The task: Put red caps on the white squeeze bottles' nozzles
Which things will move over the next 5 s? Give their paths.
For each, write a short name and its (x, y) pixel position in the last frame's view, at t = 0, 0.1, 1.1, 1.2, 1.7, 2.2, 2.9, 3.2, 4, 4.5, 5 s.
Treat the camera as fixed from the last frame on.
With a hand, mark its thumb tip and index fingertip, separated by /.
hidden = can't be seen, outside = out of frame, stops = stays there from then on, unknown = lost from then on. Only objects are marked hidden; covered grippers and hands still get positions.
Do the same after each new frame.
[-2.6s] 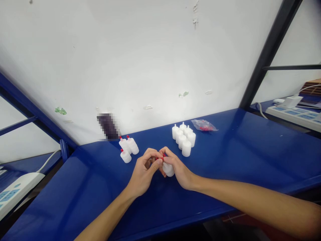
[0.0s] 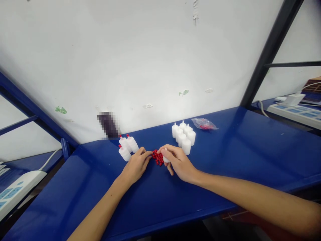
white plastic nozzle top: (165, 157) (164, 157) hidden hidden hidden (122, 145) (122, 149) stops
white plastic nozzle top: (187, 143) (187, 143) (187, 143) (187, 143) (187, 143) (187, 143) (183, 158) (182, 161) (165, 170) (165, 174) (166, 176)
small red cap: hidden hidden hidden hidden hidden hidden hidden hidden (155, 164) (159, 167) (145, 159)
left hand: (150, 156)/(154, 154) (151, 156)/(154, 156) (161, 168)/(164, 170) (162, 169)/(164, 170) (161, 168)/(162, 168) (118, 141)/(116, 141) (151, 161)/(155, 156) (152, 160)/(155, 158) (158, 165)/(159, 162) (164, 169)/(164, 170) (165, 174)/(166, 175)
right hand: (161, 149)/(158, 156) (160, 151)/(161, 162) (158, 166)/(167, 178) (158, 166)/(164, 176) (157, 167)/(160, 170) (190, 149)/(186, 138) (181, 161)/(179, 155) (180, 166)/(178, 159) (161, 173)/(166, 180) (158, 163)/(163, 183) (160, 174)/(168, 183)

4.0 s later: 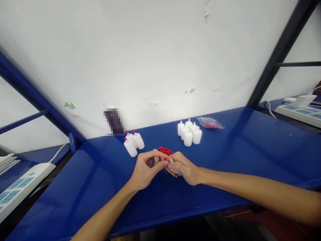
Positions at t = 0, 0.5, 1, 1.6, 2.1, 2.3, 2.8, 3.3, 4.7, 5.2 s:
white plastic nozzle top: (173, 166) (174, 170) (174, 171) (145, 151) stops
white plastic nozzle top: hidden hidden hidden (181, 153) (173, 171) (175, 171) (176, 163) (177, 167) (145, 149) (145, 149)
small red cap: (166, 159) (169, 161) (154, 154) (143, 149) (144, 148) (144, 148) (144, 148) (144, 148) hidden hidden
small red cap: hidden hidden hidden hidden hidden hidden (170, 154) hidden (143, 145) (143, 145)
left hand: (167, 160)/(167, 158) (172, 165)/(172, 166) (173, 170)/(174, 171) (144, 151)/(144, 148) (157, 152)/(159, 147) (158, 150)/(159, 149) (172, 156)/(174, 157) (177, 163)/(177, 163) (160, 158)/(162, 155) (164, 158)/(165, 155)
right hand: (169, 168)/(174, 175) (167, 159)/(171, 178) (169, 169)/(176, 178) (167, 163)/(178, 163) (166, 176)/(169, 182) (167, 171)/(171, 178) (171, 151)/(173, 169) (170, 158)/(173, 164) (175, 149)/(176, 162) (172, 151)/(177, 162)

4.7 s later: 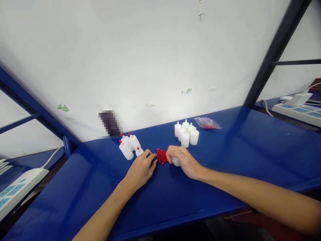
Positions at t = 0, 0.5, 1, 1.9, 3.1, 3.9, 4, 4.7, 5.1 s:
white plastic nozzle top: (175, 160) (174, 163) (171, 164) hidden (139, 150) stops
small red cap: hidden (162, 157) (165, 164) hidden (138, 145) stops
left hand: (156, 160)/(159, 157) (159, 160)/(161, 157) (163, 167)/(166, 166) (171, 172)/(175, 169) (151, 153)/(154, 147) (155, 153)/(157, 151) (157, 154)/(158, 151) (166, 170)/(167, 170) (167, 172)/(171, 172)
right hand: (171, 151)/(172, 164) (168, 153)/(173, 165) (170, 164)/(169, 165) (169, 171)/(168, 169) (167, 188)/(170, 189) (168, 170)/(172, 172) (165, 165)/(170, 169) (164, 170)/(172, 175) (164, 172)/(173, 177)

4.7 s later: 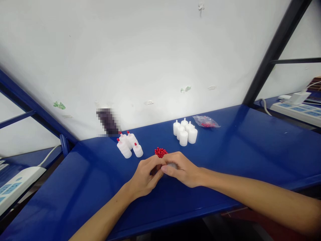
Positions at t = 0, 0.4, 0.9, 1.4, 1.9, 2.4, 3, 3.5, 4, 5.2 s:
white plastic nozzle top: (171, 165) (172, 167) (127, 141) (136, 146) stops
white plastic nozzle top: hidden hidden (175, 161) (200, 115) (193, 127) (192, 140) (178, 171) (167, 158) (173, 158) (155, 157)
white plastic nozzle top: hidden hidden (193, 133) (193, 133) (193, 133) (192, 146) hidden hidden hidden (171, 161)
small red cap: hidden hidden (129, 137) (134, 141) stops
small red cap: hidden hidden hidden hidden hidden hidden hidden hidden (161, 166) (145, 154)
left hand: (164, 169)/(165, 169) (165, 171)/(168, 171) (134, 138)/(132, 139) (149, 155)/(151, 152) (158, 167)/(161, 161) (160, 165)/(163, 163) (161, 168)/(163, 168) (161, 168)/(158, 168) (161, 169)/(164, 168) (149, 152)/(150, 154)
right hand: (161, 169)/(170, 174) (162, 171)/(171, 176) (166, 166)/(168, 164) (194, 116)/(195, 113) (191, 125)/(194, 126) (188, 140)/(191, 140) (171, 180)/(172, 174) (161, 162)/(160, 160) (166, 160)/(171, 156) (159, 169)/(167, 167)

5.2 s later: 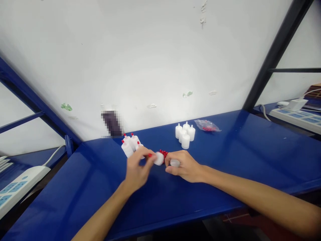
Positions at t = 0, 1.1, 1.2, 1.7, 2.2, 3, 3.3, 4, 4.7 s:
white plastic nozzle top: (159, 159) (139, 145) stops
white plastic nozzle top: (175, 163) (178, 159) (178, 159) (176, 166) (175, 171) (129, 170) (129, 165) stops
white plastic nozzle top: hidden hidden hidden hidden hidden (177, 172) (176, 177) (175, 179) (178, 154)
small red cap: (150, 155) (137, 141) stops
left hand: (153, 154)/(154, 156) (159, 165)/(163, 163) (159, 165)/(163, 164) (166, 169)/(168, 168) (169, 173)/(172, 174) (132, 167)/(123, 172) (131, 161)/(120, 167) (145, 164)/(142, 152) (156, 158)/(158, 157)
right hand: (163, 170)/(170, 169) (173, 157)/(178, 165) (172, 157)/(180, 165) (169, 170)/(178, 170) (166, 174)/(177, 175) (166, 177)/(172, 181) (174, 183)/(172, 184) (167, 188)/(169, 189) (171, 152)/(177, 162)

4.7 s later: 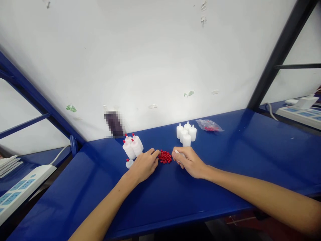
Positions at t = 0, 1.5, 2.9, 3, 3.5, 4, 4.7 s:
white plastic nozzle top: (178, 155) (124, 158) (129, 162) stops
white plastic nozzle top: hidden (174, 162) (176, 158) (177, 161) (179, 166) (177, 167) (172, 172)
small red cap: hidden (116, 156) (126, 157) stops
small red cap: hidden hidden (161, 157) (161, 154) (171, 158) (170, 164) (167, 172)
left hand: (157, 158)/(159, 157) (122, 157)/(121, 158) (161, 159)/(161, 159) (160, 155)/(160, 153) (172, 159)/(174, 159) (176, 165)/(177, 164) (165, 177)/(169, 177)
right hand: (171, 152)/(178, 162) (168, 166)/(168, 167) (169, 156)/(168, 161) (169, 158)/(171, 166) (172, 156)/(170, 159) (173, 165)/(171, 167) (165, 178)/(157, 167)

